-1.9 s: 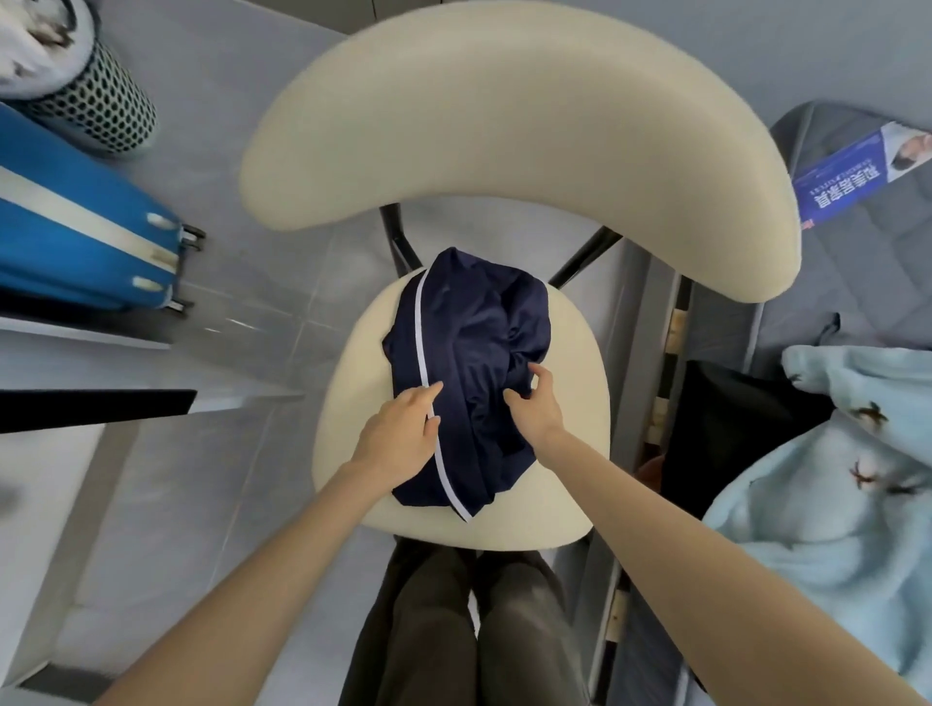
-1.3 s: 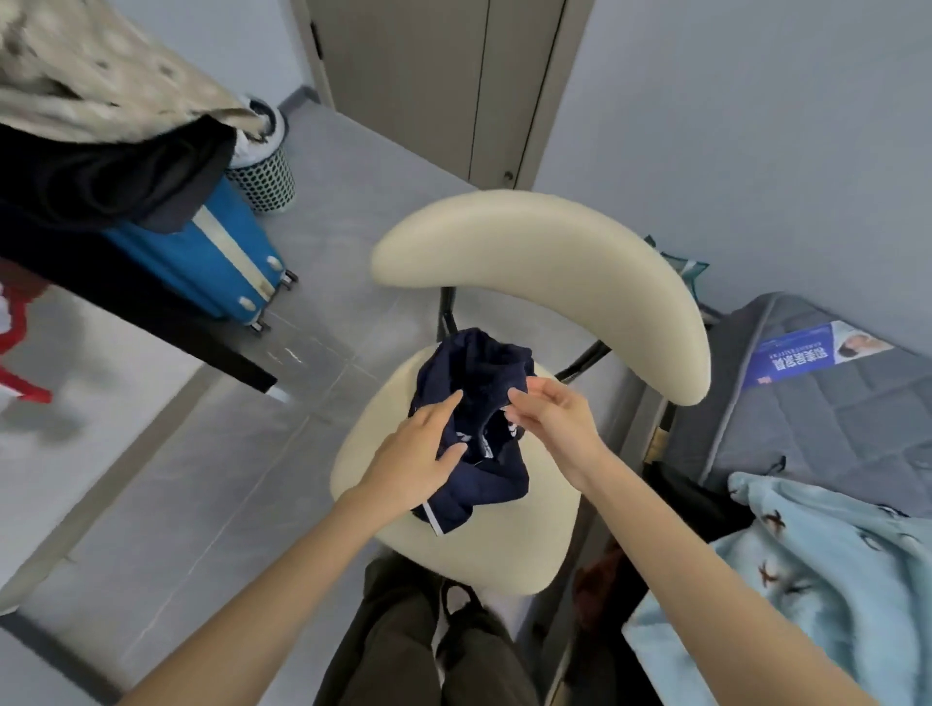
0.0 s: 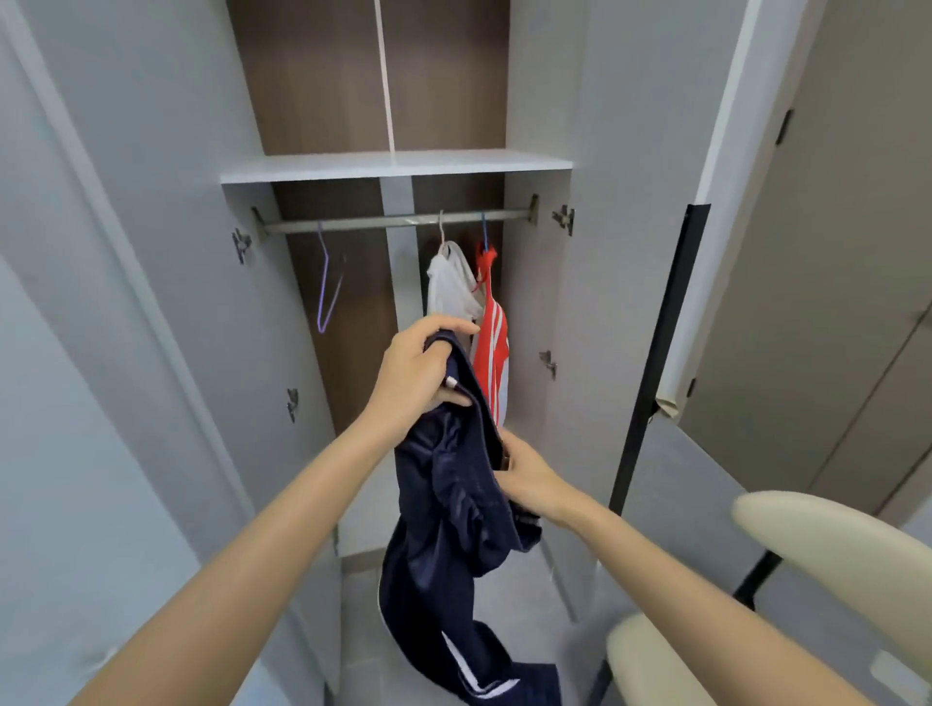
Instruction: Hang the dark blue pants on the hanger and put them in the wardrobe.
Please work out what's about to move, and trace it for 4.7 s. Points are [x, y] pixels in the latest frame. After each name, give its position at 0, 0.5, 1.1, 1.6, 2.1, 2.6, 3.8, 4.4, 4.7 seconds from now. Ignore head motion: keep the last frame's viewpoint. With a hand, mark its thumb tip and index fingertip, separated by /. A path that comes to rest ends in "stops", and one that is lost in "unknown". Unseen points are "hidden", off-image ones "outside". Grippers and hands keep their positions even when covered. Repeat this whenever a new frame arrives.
dark blue pants with white stripes: [449, 517] [387, 472] [452, 460] [491, 484] [412, 426] [357, 386] [326, 346] [343, 398] [363, 411]
purple clothes hanger: [328, 284] [328, 284] [328, 284] [328, 284] [328, 284] [328, 284] [343, 273] [399, 309] [440, 314]
left hand: [433, 350]/[474, 331] [276, 374]/[316, 356] [330, 369]/[363, 358] [370, 416]/[389, 414] [319, 356]/[339, 347] [294, 326]/[309, 318] [283, 306]/[298, 297] [304, 342]/[311, 338] [338, 343]/[342, 344]
right hand: [462, 472]/[461, 440] [526, 362]/[509, 366] [561, 349]/[543, 353] [555, 380]/[542, 391] [470, 329]/[454, 334] [400, 317]/[391, 326] [335, 253]/[328, 251] [392, 280]/[394, 289] [431, 286]/[434, 295]

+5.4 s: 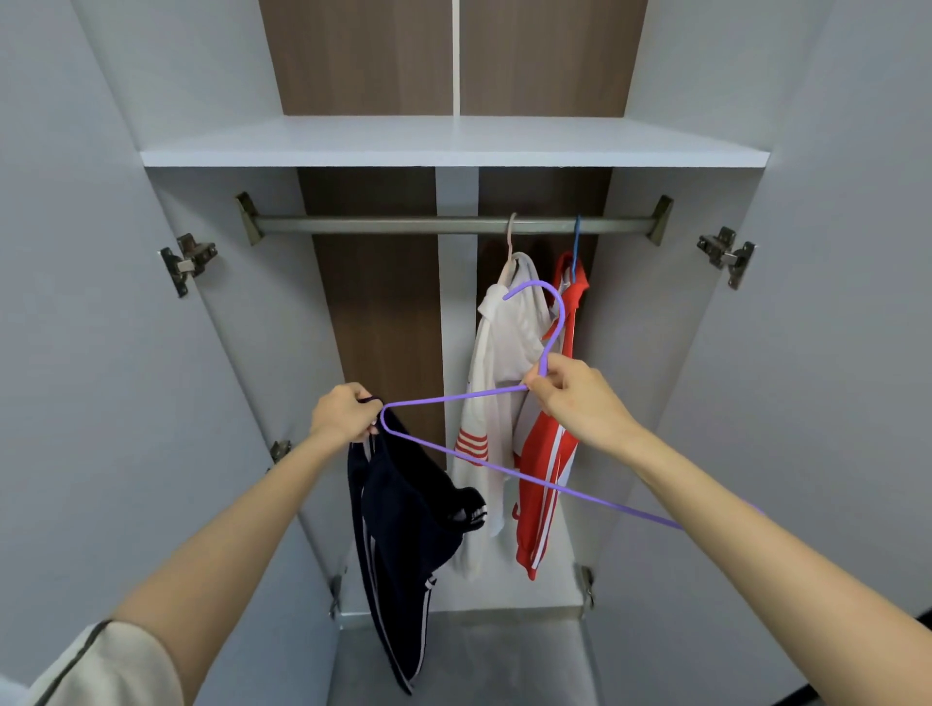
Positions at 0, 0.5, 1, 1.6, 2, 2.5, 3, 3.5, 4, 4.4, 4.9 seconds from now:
dark blue pants with white stripes: [405, 524] [423, 489] [398, 480] [347, 477] [335, 482] [361, 503] [365, 508] [387, 508] [415, 500] [395, 492] [394, 459]
purple clothes hanger: [536, 415] [512, 380] [494, 355] [437, 286] [394, 287] [354, 379] [399, 384] [403, 362] [388, 359] [366, 346] [386, 325]
left hand: [371, 406]/[375, 412] [433, 353]/[437, 359] [435, 322]/[432, 333] [385, 283]/[388, 284] [340, 291]/[350, 296] [308, 403]/[312, 401] [346, 390]/[342, 409] [346, 376]/[349, 384] [350, 375]/[363, 369] [332, 359]/[338, 364] [356, 324]/[366, 329]
right hand: [529, 372]/[528, 387] [517, 362]/[526, 385] [495, 335]/[495, 353] [441, 388]/[450, 394] [426, 442]/[427, 445] [529, 422]/[531, 412] [484, 413]/[486, 400] [453, 395]/[477, 404] [440, 385]/[444, 394] [464, 386]/[477, 392] [416, 363]/[411, 379]

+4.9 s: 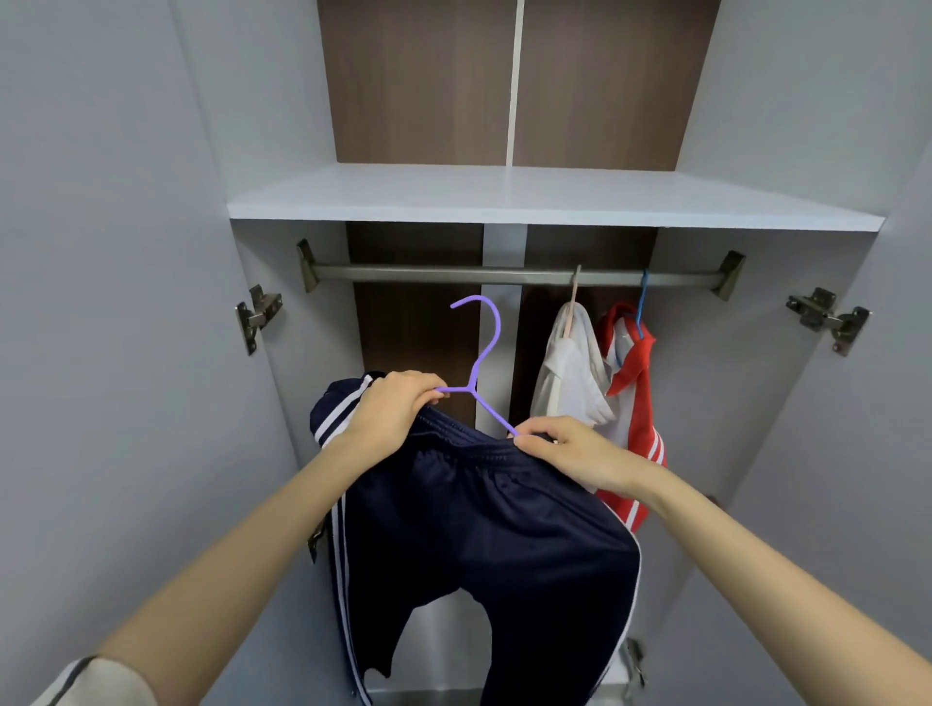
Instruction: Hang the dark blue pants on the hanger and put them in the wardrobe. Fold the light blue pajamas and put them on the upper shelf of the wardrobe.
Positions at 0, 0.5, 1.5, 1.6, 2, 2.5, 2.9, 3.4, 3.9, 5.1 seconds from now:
dark blue pants with white stripes: [473, 539] [460, 452] [454, 448] [454, 447] [446, 453] [446, 453] [446, 453] [446, 453] hidden hidden
purple clothes hanger: [472, 389] [454, 321] [461, 318] [460, 318] [461, 323] [461, 323] [461, 323] hidden hidden hidden
left hand: [439, 388]/[445, 392] [404, 332]/[411, 311] [410, 341]/[415, 319] [410, 347]/[415, 324] [425, 380]/[430, 349] [577, 558]/[591, 511] outside unknown
right hand: [514, 435]/[504, 452] [469, 349]/[459, 366] [447, 359]/[453, 356] [451, 363]/[458, 356] [497, 397]/[493, 386] [697, 619]/[676, 592] outside unknown

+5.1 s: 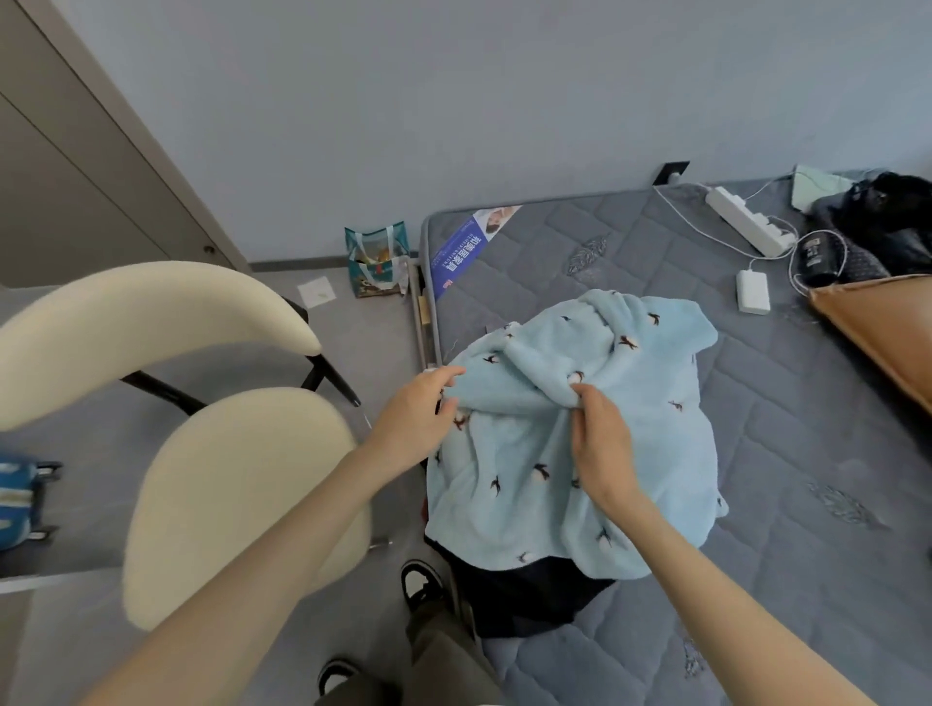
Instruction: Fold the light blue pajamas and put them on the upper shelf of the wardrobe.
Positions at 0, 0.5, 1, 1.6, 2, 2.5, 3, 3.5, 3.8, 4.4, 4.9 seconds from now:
light blue fleece pajama top: [575, 429] [341, 482] outside outside outside hidden outside outside outside outside outside
left hand: [453, 394]/[463, 365] [281, 373]/[264, 295] outside outside outside outside outside outside outside outside outside
right hand: [580, 409]/[569, 397] [374, 213]/[337, 183] outside outside outside unknown

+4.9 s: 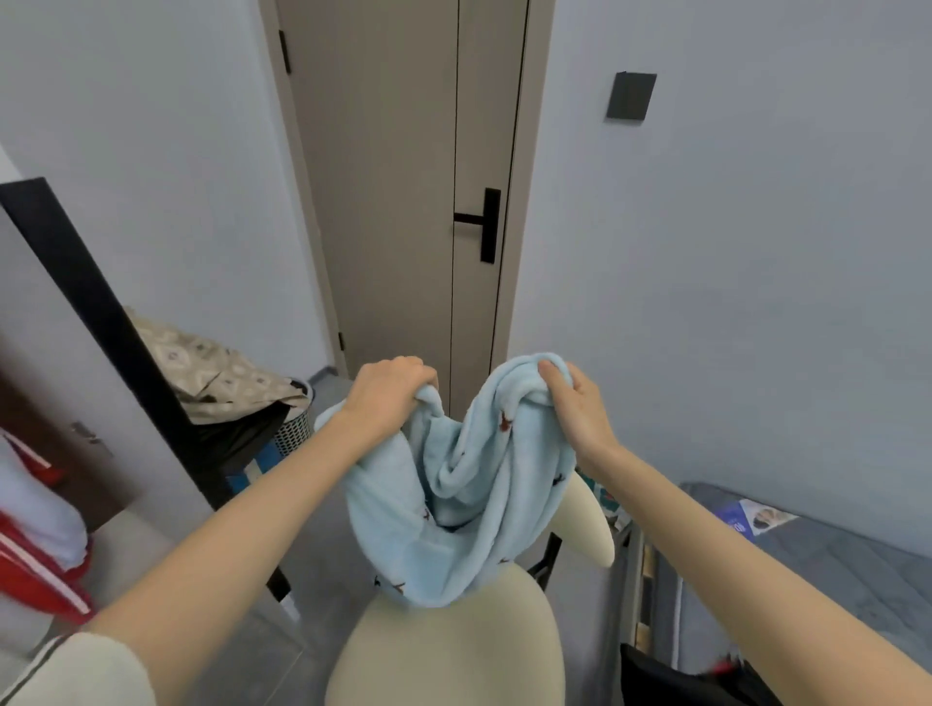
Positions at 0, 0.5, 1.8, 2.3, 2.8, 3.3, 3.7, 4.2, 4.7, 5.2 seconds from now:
light blue fleece pajama top: [451, 488] outside [462, 641] [470, 647] [488, 664] [483, 653] [471, 659] [460, 642] [435, 653] [446, 646]
left hand: [410, 391]/[427, 391] [479, 674]/[483, 639] [431, 609]/[432, 592] [458, 623]/[462, 597] [459, 634]/[462, 606] [411, 593]/[406, 572] [380, 586]/[367, 606] [358, 579]/[360, 578] [286, 630]/[292, 620] [426, 629]/[422, 628]
right hand: [542, 361]/[525, 373] [597, 640]/[591, 641] [493, 628]/[504, 604] [537, 624]/[534, 608] [585, 657]/[608, 641] [500, 595]/[508, 558] [513, 556]/[512, 556] [451, 670]/[460, 672] [414, 693]/[424, 695] [462, 573]/[453, 575]

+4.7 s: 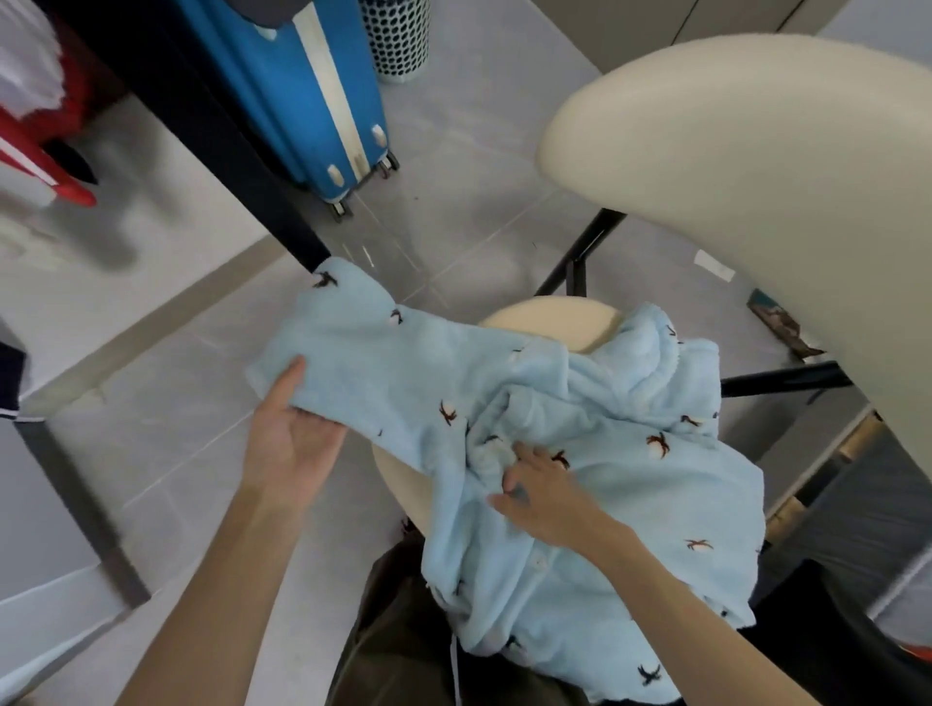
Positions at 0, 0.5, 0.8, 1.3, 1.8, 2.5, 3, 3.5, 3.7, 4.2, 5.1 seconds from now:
light blue fleece pajama top: [546, 480] [573, 491] [586, 496] [583, 496] [585, 493] [609, 499] [605, 483] [624, 474] [619, 495] [592, 513] [596, 443]
left hand: [309, 354]/[328, 335] [547, 449]/[538, 438] [544, 484]/[552, 444] [538, 474]/[552, 458] [561, 467]/[569, 459] [599, 442]/[616, 400] [617, 377]/[610, 356] [648, 370]/[640, 339] [571, 409]/[628, 432] [570, 446]/[599, 385] [493, 306]/[538, 270]
right hand: [490, 493]/[503, 496] [636, 383]/[618, 378] [636, 407]/[638, 393] [603, 380]/[603, 386] [717, 515]/[727, 570] [724, 530]/[765, 500] [716, 426]/[732, 397] [720, 405]/[721, 386] [752, 496]/[709, 467] [664, 501]/[682, 439] [690, 396]/[707, 337]

